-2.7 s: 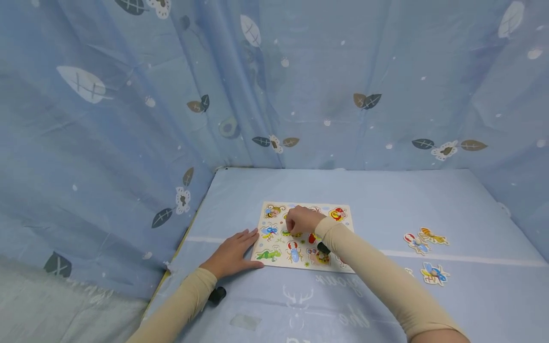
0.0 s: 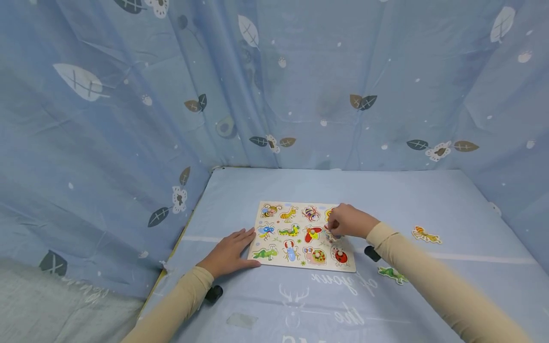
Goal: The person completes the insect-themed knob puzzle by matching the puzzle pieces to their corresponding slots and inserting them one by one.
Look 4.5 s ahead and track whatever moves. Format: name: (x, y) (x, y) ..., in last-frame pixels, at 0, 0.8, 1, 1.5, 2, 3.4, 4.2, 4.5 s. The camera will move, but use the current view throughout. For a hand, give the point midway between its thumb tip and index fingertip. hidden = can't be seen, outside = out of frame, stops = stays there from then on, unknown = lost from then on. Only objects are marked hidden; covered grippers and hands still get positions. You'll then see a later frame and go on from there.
red and blue stag beetle puzzle piece: (331, 236) (291, 253) stops
green grasshopper puzzle piece: (391, 274) (391, 274) (391, 274) (391, 274) (391, 274) (391, 273) (334, 241) (285, 243)
right hand: (324, 235) (285, 251) (285, 252) (284, 253) (286, 254) (393, 275) (333, 242) (284, 241)

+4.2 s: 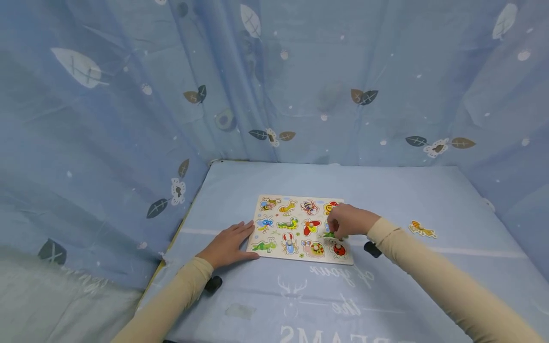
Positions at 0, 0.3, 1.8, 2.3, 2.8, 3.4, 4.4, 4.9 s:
green grasshopper puzzle piece: (333, 235) (284, 237) (260, 248) stops
orange ant puzzle piece: (422, 230) (422, 230) (422, 230) (422, 230) (422, 230) (422, 230) (398, 215) (314, 204)
right hand: (331, 237) (283, 235) (259, 248) (268, 240) (363, 215) (418, 230) (394, 214) (313, 202)

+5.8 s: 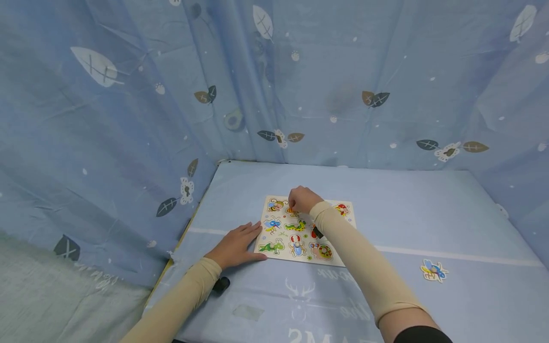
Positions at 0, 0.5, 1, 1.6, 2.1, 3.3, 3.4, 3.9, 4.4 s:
blue mosquito puzzle piece: (434, 271) (434, 271) (434, 271) (434, 271) (434, 271) (342, 226) (321, 220) (271, 225) (270, 227)
right hand: (289, 210) (290, 211) (290, 211) (349, 214) (416, 257) (336, 224) (317, 219) (267, 223) (266, 227)

